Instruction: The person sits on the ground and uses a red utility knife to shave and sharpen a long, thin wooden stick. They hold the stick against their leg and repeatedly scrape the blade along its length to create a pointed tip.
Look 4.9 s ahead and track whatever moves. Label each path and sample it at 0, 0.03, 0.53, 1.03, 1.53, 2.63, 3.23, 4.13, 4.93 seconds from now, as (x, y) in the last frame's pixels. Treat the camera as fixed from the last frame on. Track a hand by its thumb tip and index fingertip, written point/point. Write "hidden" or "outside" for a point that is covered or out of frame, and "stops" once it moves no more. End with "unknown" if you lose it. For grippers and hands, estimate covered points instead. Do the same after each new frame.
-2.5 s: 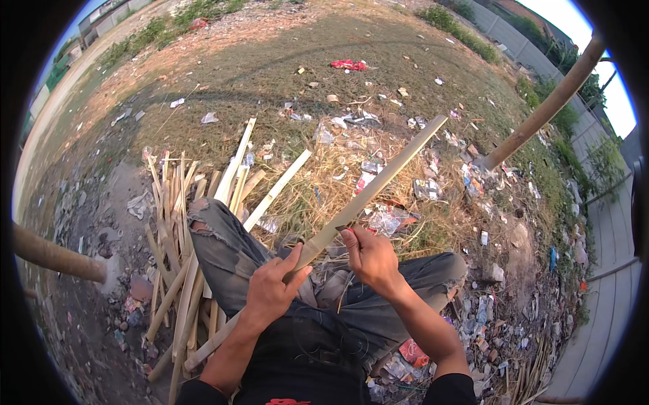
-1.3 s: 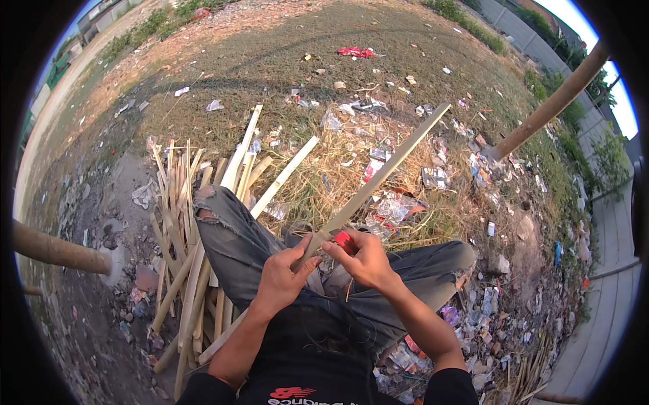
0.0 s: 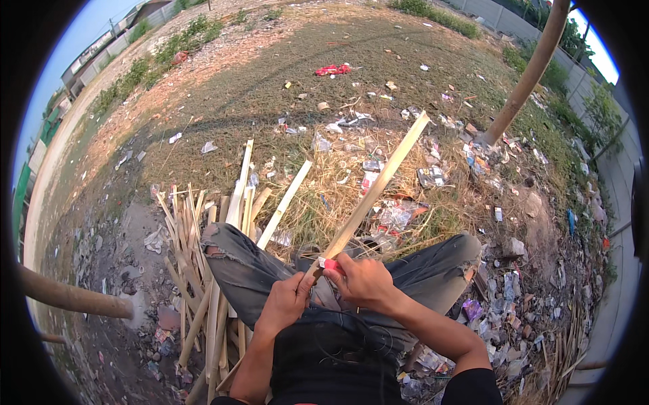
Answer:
long thin wooden stick: (327, 257) (327, 258) (328, 260) (320, 277) (298, 278) (328, 264) (335, 261) (317, 257) (312, 263)
red utility knife: (331, 264) (331, 264) (337, 257) (406, 189) (464, 188) (386, 221) (472, 174) (359, 237) (335, 264)
left hand: (312, 275)/(308, 290) (312, 275)/(307, 290) (313, 282)/(306, 301) (295, 301)/(289, 311) (268, 312)/(265, 317) (310, 288)/(306, 285) (281, 306)/(277, 292) (296, 285)/(287, 281) (305, 283)/(300, 276)
right hand: (327, 273)/(344, 265) (328, 272)/(345, 264) (334, 261)/(351, 261) (405, 185)/(414, 199) (459, 193)/(465, 202) (355, 225)/(361, 223) (452, 159)/(444, 172) (326, 244)/(339, 237) (332, 271)/(342, 273)

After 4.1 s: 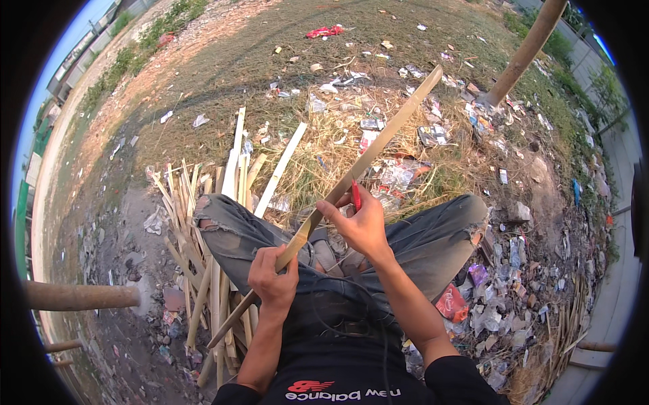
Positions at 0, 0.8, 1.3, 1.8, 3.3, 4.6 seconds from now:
long thin wooden stick: (312, 221) (309, 228) (308, 220) (309, 258) (314, 265) (299, 224)
red utility knife: (357, 197) (333, 228) (321, 211) (436, 130) (451, 135) (361, 154)
left hand: (293, 253)/(283, 249) (303, 250)/(297, 243) (308, 235)/(298, 236) (289, 288)/(285, 281) (301, 292)/(297, 286) (295, 247)/(287, 232)
right hand: (321, 206)/(335, 198) (330, 236)/(342, 237) (334, 212)/(338, 216) (443, 139)/(445, 140) (458, 143)/(459, 145) (372, 158)/(374, 162)

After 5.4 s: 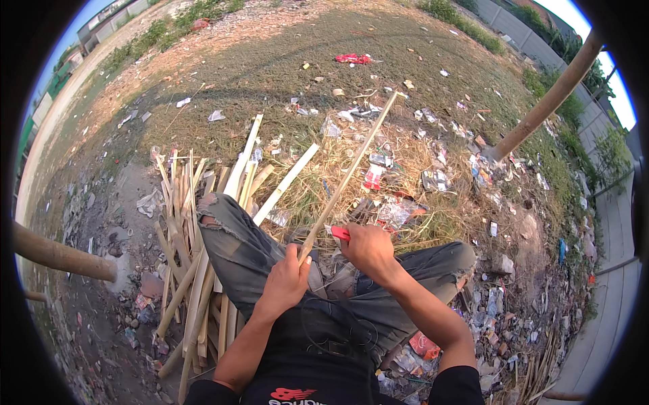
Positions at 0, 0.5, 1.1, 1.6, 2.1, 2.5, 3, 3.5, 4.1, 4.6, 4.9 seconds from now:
long thin wooden stick: (309, 240) (307, 232) (298, 263) (309, 233) (305, 238) (303, 258) (280, 292) (322, 228) (308, 212) (314, 282) (290, 270)
red utility knife: (341, 234) (321, 231) (443, 158) (331, 222) (368, 181) (404, 165) (486, 167) (353, 219) (326, 209) (453, 149) (459, 168)
left hand: (306, 260)/(298, 254) (305, 254)/(294, 247) (290, 284)/(284, 274) (307, 251)/(297, 243) (297, 261)/(289, 252) (291, 283)/(284, 271) (264, 321)/(257, 311) (322, 245)/(310, 229) (308, 233)/(293, 221) (304, 308)/(293, 286) (284, 299)/(273, 281)
right hand: (346, 234)/(352, 236) (335, 227)/(339, 232) (446, 166)/(448, 170) (342, 226)/(346, 228) (381, 180)/(382, 187) (414, 167)/(414, 173) (483, 175)/(487, 177) (354, 221)/(362, 224) (336, 202)/(341, 209) (455, 160)/(456, 162) (456, 177)/(460, 181)

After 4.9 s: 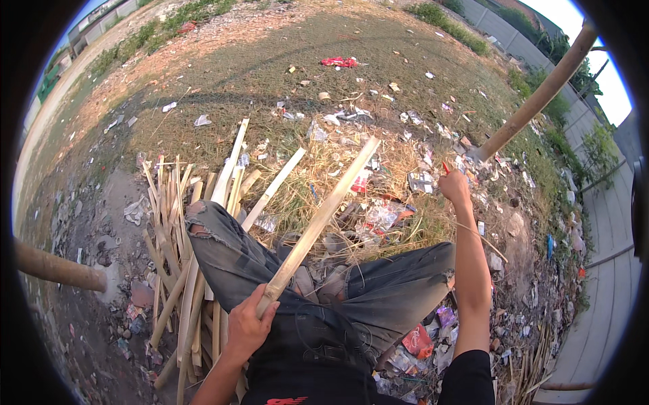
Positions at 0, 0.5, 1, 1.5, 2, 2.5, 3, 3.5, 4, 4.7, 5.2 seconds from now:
long thin wooden stick: (282, 276) (300, 246) (284, 242) (300, 287) (281, 257) (286, 231) (308, 253) (304, 212) (302, 210) (310, 255) (288, 265)
red utility knife: (446, 169) (333, 220) (323, 195) (425, 136) (415, 147) (309, 229) (365, 159) (325, 217) (317, 208) (383, 152) (442, 153)
left hand: (277, 306)/(266, 288) (300, 268)/(285, 248) (287, 264)/(270, 244) (295, 313)/(285, 289) (280, 275)/(268, 255) (289, 252)/(273, 229) (308, 274)/(292, 257) (304, 231)/(289, 211) (304, 231)/(288, 213) (308, 279)/(296, 261) (282, 291)/(272, 266)
right hand: (443, 178)/(448, 181) (345, 224)/(348, 228) (336, 190)/(340, 196) (430, 146)/(432, 148) (413, 153)/(419, 160) (319, 229)/(325, 234) (372, 168)/(373, 173) (334, 220)/(337, 223) (328, 210)/(331, 213) (392, 155)/(392, 161) (430, 159)/(437, 167)

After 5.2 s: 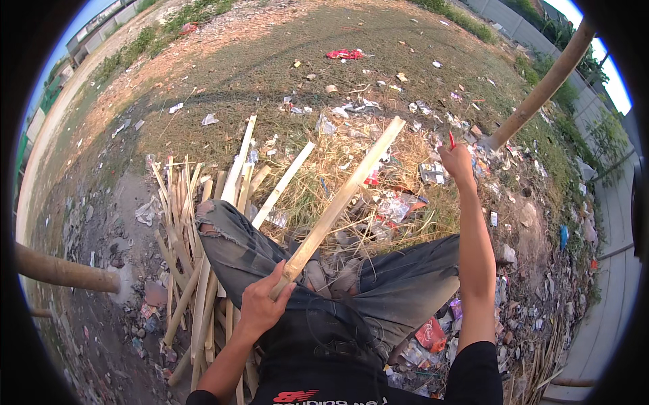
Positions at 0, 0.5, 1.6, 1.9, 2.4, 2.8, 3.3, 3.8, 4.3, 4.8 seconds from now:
long thin wooden stick: (298, 260) (311, 242) (299, 238) (300, 234) (291, 269) (279, 270) (302, 251) (311, 254) (299, 269) (284, 273)
red utility knife: (452, 143) (392, 166) (320, 241) (324, 231) (399, 167) (451, 173) (398, 204) (331, 245) (370, 199) (445, 177)
left hand: (293, 287)/(282, 262) (308, 268)/(297, 241) (300, 258)/(290, 232) (296, 256)/(287, 230) (284, 294)/(277, 265) (275, 293)/(267, 267) (299, 268)/(296, 259) (307, 271)/(302, 268) (293, 286)/(291, 286) (275, 293)/(278, 287)
right hand: (440, 149)/(447, 157) (366, 163)/(363, 169) (312, 250)/(331, 246) (316, 239)/(335, 233) (400, 160)/(407, 183) (448, 172)/(456, 188) (393, 209)/(404, 207) (328, 250)/(344, 250) (366, 205)/(378, 214) (441, 173)/(440, 192)

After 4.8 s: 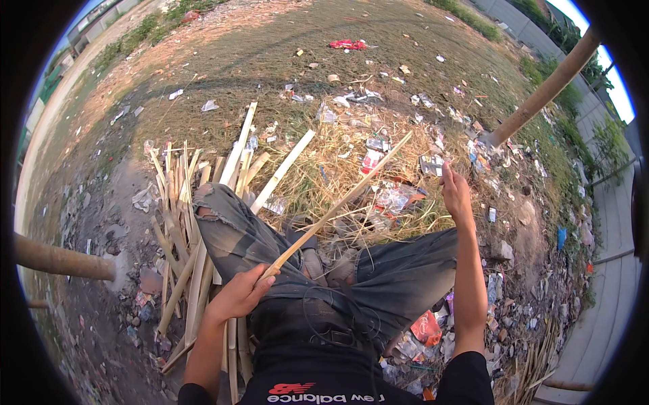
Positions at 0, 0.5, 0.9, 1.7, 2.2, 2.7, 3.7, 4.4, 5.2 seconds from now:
long thin wooden stick: (282, 259) (291, 251) (295, 240) (285, 211) (311, 208) (333, 204) (336, 206) (326, 203) (323, 206)
red utility knife: (447, 169) (386, 202) (446, 211) (455, 300) (433, 160) (435, 113) (410, 132) (365, 162) (342, 192)
left hand: (273, 279)/(275, 273) (285, 271)/(282, 259) (291, 263)/(292, 244) (278, 235)/(282, 216) (303, 240)/(303, 213) (322, 223)/(330, 197) (336, 228)/(340, 217) (330, 223)/(336, 210) (332, 223)/(335, 201)
right hand: (444, 165)/(442, 184) (386, 203)/(388, 208) (456, 207)/(443, 223) (460, 293)/(448, 302) (431, 159)/(429, 178) (428, 105)/(430, 123) (408, 129)/(414, 149) (362, 165)/(369, 176) (339, 195)/(349, 202)

